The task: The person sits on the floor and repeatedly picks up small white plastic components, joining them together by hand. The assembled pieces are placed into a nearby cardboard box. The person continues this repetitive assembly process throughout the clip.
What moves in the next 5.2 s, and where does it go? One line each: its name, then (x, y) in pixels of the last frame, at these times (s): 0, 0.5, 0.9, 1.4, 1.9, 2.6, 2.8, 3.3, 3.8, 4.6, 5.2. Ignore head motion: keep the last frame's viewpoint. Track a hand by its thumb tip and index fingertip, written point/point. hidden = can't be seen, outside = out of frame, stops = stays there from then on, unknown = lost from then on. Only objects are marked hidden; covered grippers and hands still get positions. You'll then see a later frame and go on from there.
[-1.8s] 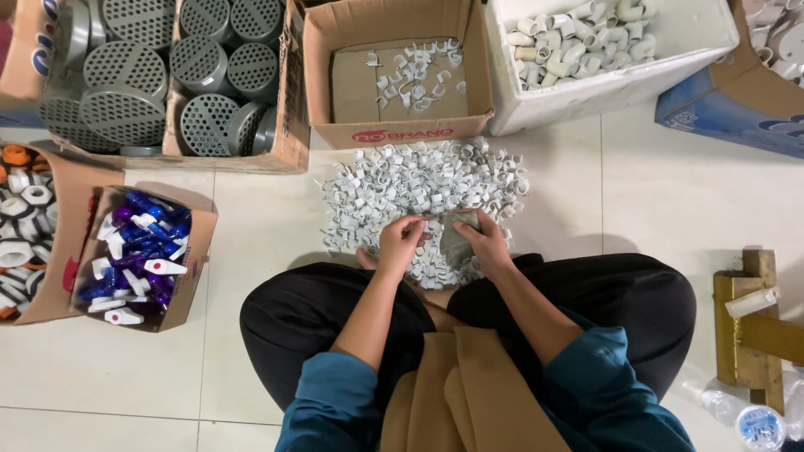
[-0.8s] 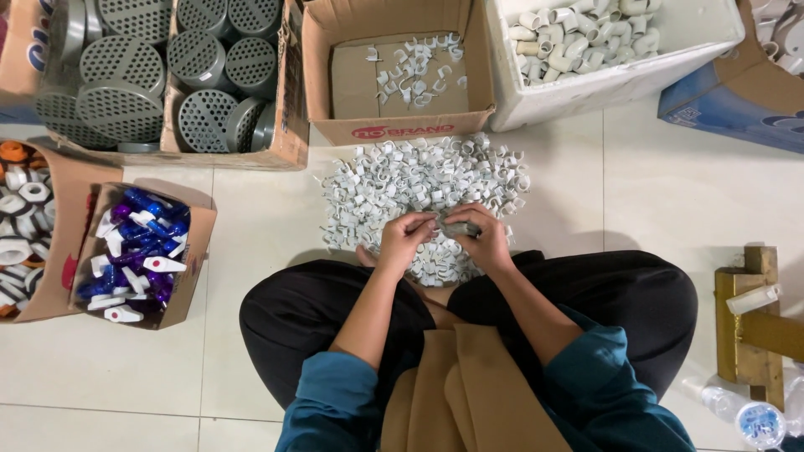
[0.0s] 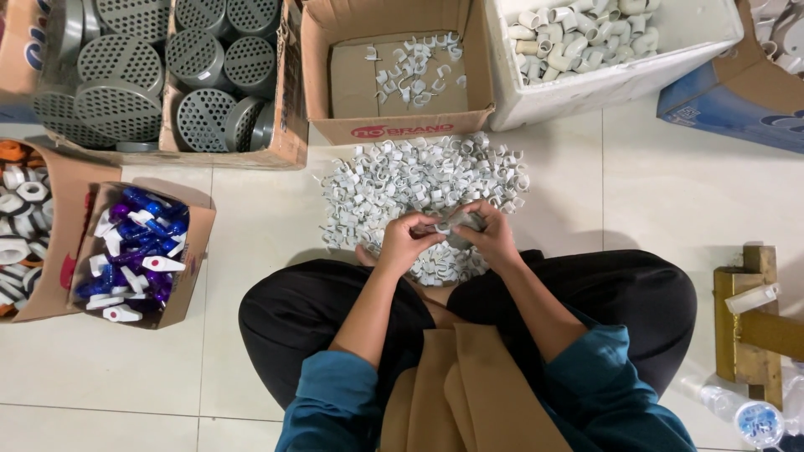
gray cloth: (464, 226) (455, 241) (456, 238) (458, 241) (461, 224) (469, 222) (450, 232) (452, 234) (455, 231) (458, 230) (438, 251)
small white plastic clip: (443, 227) (443, 229) (468, 226) (457, 226) (445, 226) (450, 223) (446, 221) (435, 218) (431, 212) (428, 209) (437, 214)
left hand: (446, 236)/(439, 219) (447, 237)/(442, 219) (439, 230)/(447, 218) (454, 242)/(456, 238) (445, 229)/(443, 226) (447, 231)/(448, 225) (440, 227)/(440, 220) (430, 220)/(434, 216) (425, 218)/(429, 212) (425, 212)/(429, 206) (432, 214)/(431, 212)
right hand: (449, 227)/(457, 211) (441, 250)/(447, 235) (451, 240)/(453, 220) (448, 249)/(447, 231) (460, 226)/(454, 209) (467, 222)/(459, 210) (450, 234)/(437, 226) (449, 231)/(439, 232) (457, 230)/(454, 227) (463, 217)/(468, 208) (440, 230)/(449, 223)

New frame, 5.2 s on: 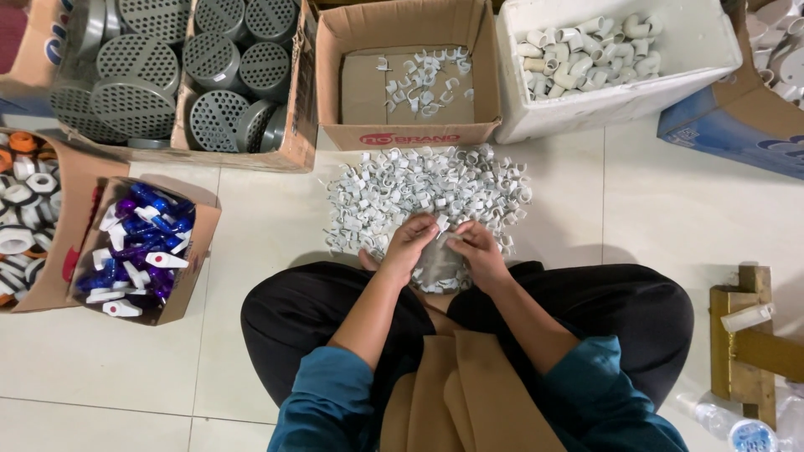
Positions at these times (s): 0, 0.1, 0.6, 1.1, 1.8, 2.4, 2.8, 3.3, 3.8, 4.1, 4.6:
gray cloth: (442, 260) (435, 275) (459, 258) (441, 153) (436, 200) (421, 191) (437, 189) (442, 169) (489, 256) (500, 241) (458, 244)
small white plastic clip: hidden hidden hidden hidden hidden hidden hidden hidden (418, 237) (415, 245) (426, 252)
left hand: (438, 223)/(437, 221) (437, 224)/(436, 223) (447, 233)/(441, 216) (425, 257)/(421, 245) (431, 244)/(421, 236) (428, 245)/(422, 241) (429, 245)/(423, 241) (434, 243)/(427, 240) (434, 231)/(432, 232) (423, 245)/(427, 227) (437, 261)/(430, 228)
right hand: (445, 239)/(454, 232) (437, 255)/(441, 243) (446, 220)/(454, 222) (429, 106)/(447, 94) (423, 179)/(418, 163) (405, 170)/(403, 163) (418, 160)/(425, 151) (431, 134)/(431, 103) (481, 217)/(475, 226) (516, 219)/(500, 222) (450, 242)/(465, 223)

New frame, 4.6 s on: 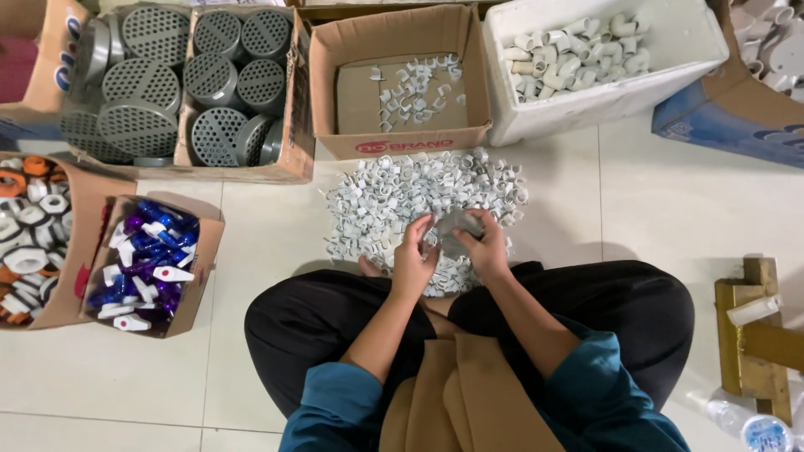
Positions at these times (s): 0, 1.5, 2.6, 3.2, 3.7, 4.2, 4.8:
gray cloth: (459, 231) (457, 242) (456, 239) (444, 244) (454, 241) stops
small white plastic clip: (427, 239) (440, 237) (440, 237) hidden hidden (444, 237) (438, 229)
left hand: (438, 248)/(430, 215) (451, 243)/(441, 227) (451, 239)/(436, 230) (446, 252)/(449, 248) (452, 253)/(457, 247) (445, 236)/(447, 239) (432, 228)/(437, 231)
right hand: (451, 230)/(465, 210) (449, 235)/(459, 228) (452, 239)/(446, 222) (454, 241)/(439, 222) (464, 236)/(447, 223) (454, 231)/(456, 224) (449, 241)/(447, 230)

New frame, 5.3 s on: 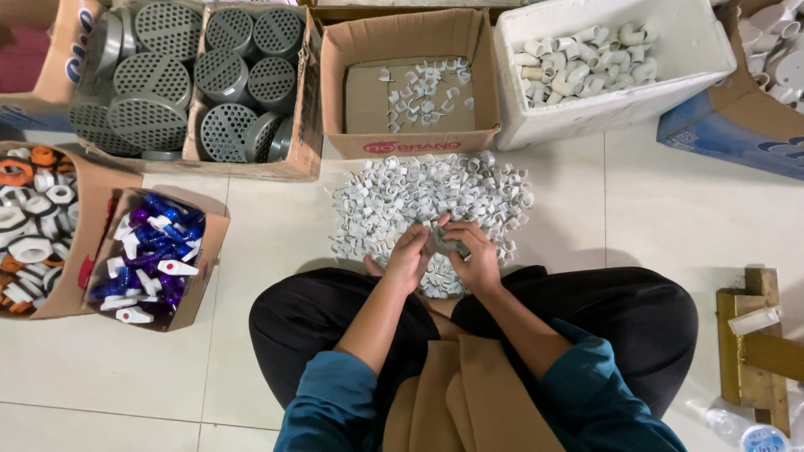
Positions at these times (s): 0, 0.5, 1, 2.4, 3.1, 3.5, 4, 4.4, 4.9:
gray cloth: (448, 244) (459, 249) (457, 264) (475, 251) (470, 250) (477, 249) stops
small white plastic clip: hidden hidden hidden (434, 234) (452, 242) (460, 244) (460, 239) (457, 241) (453, 243)
left hand: (430, 218)/(430, 227) (432, 230)/(429, 235) (441, 228)/(436, 228) (437, 239)/(434, 232) (450, 246)/(452, 235) (459, 247)/(461, 241) (464, 250)/(456, 227) (471, 266)/(464, 246) (453, 243)/(453, 239)
right hand: (452, 247)/(441, 238) (466, 241)/(469, 233) (453, 229)/(449, 211) (471, 233)/(478, 234) (464, 252)/(461, 237) (470, 249)/(475, 234) (467, 245)/(467, 231) (479, 240)/(487, 231) (468, 249)/(464, 234)

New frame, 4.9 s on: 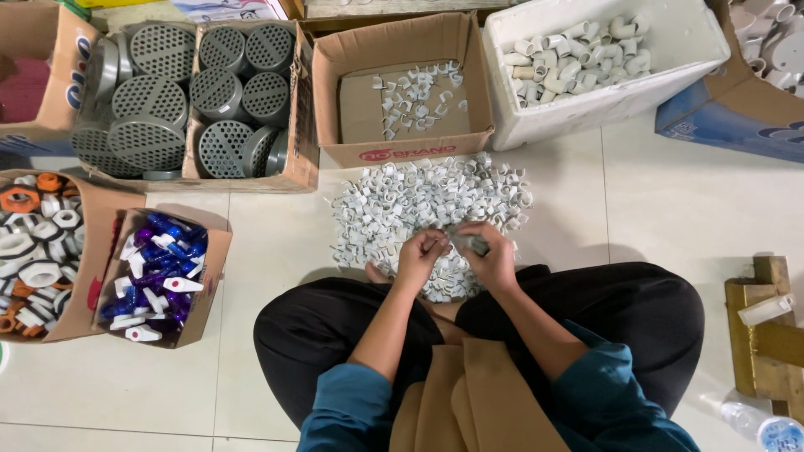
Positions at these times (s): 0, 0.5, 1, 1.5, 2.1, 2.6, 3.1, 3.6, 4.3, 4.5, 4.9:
gray cloth: (470, 244) (467, 242) (482, 234) (474, 242) (479, 230) (458, 246) (462, 263) (464, 275) (443, 137) (460, 203) (473, 238)
left hand: (446, 240)/(446, 236) (444, 244)/(448, 233) (447, 235)/(449, 234) (436, 237)/(440, 236) (442, 235)/(445, 233) (437, 231)/(440, 227) (438, 231)/(444, 228) (458, 253)/(455, 246) (429, 254)/(423, 234) (430, 248)/(427, 239) (442, 237)/(438, 234)
right hand: (460, 245)/(456, 230) (467, 244)/(456, 241) (478, 233)/(469, 224) (470, 235)/(459, 238) (491, 226)/(493, 215) (464, 242)/(466, 229) (466, 250)/(464, 242) (448, 242)/(450, 240) (429, 103)/(445, 77) (452, 165)/(453, 173) (483, 210)/(488, 211)

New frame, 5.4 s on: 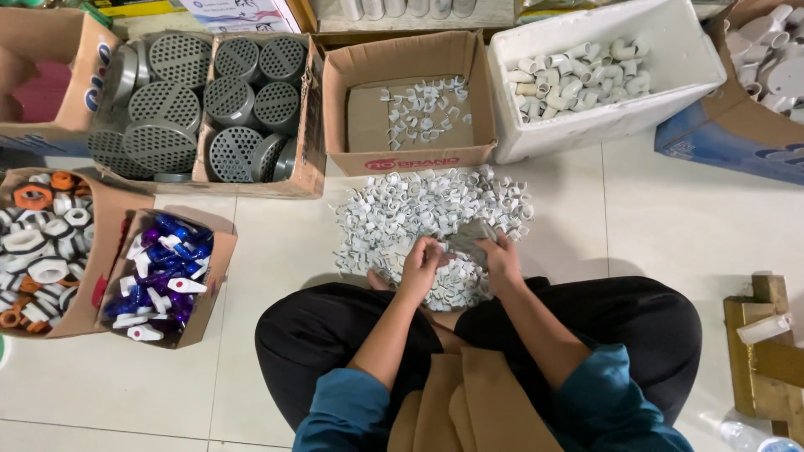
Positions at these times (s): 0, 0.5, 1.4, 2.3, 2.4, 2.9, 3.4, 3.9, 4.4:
gray cloth: (471, 240) (470, 246) (459, 258) (467, 250) (472, 249) stops
left hand: (437, 249)/(438, 249) (451, 248)/(449, 244) (459, 271)/(449, 244) (454, 257)/(448, 253) (454, 254)/(446, 252) (431, 241)/(433, 241) (458, 255)/(452, 255) (429, 243)/(438, 246) (429, 240)/(436, 243)
right hand: (473, 239)/(484, 226) (466, 250)/(470, 238) (468, 264)/(462, 250) (462, 262)/(461, 243) (468, 260)/(471, 242) (461, 253)/(466, 237) (453, 259)/(466, 239) (467, 244)/(464, 236) (460, 247)/(460, 236)

